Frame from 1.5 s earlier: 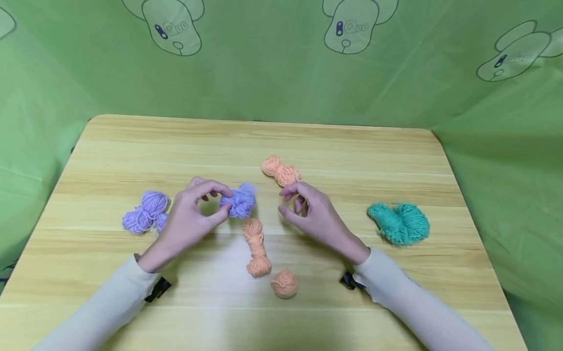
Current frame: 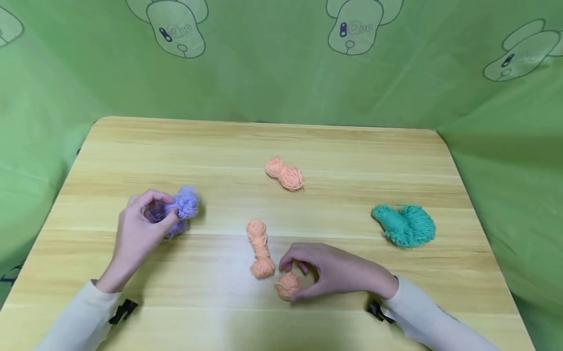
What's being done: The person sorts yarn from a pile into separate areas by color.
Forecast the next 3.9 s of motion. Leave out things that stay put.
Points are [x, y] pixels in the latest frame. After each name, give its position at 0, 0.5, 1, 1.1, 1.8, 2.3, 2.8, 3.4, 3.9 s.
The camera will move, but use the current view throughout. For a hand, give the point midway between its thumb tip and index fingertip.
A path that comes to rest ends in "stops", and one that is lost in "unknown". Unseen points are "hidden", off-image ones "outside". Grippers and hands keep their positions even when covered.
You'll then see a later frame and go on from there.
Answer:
round peach yarn ball: [289, 286] [289, 285] [291, 282] [291, 282] [291, 273] [290, 261] [288, 242] [288, 211] [290, 182]
left hand: [192, 208] [180, 213] [178, 212] [178, 212] [179, 207] [181, 205] [196, 207] [233, 220] [253, 233]
right hand: [300, 284] [302, 284] [306, 280] [307, 279] [308, 270] [306, 259] [304, 241] [304, 210] [307, 182]

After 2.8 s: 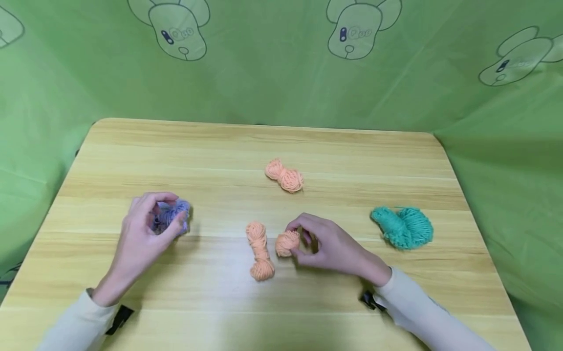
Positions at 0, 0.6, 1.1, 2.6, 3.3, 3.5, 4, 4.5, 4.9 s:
round peach yarn ball: [288, 244] [288, 212] [290, 183] [293, 164] stops
long peach yarn skein: [259, 252] [259, 252] [259, 252] [260, 249] [258, 246] [254, 236] [250, 222] [254, 205] [264, 192]
left hand: [196, 208] [233, 221] [253, 234] [273, 238] [268, 251] [263, 244] [262, 228] [265, 211] [274, 197]
right hand: [304, 242] [304, 212] [307, 184] [308, 163] [309, 164] [311, 163] [315, 169] [316, 188] [316, 212]

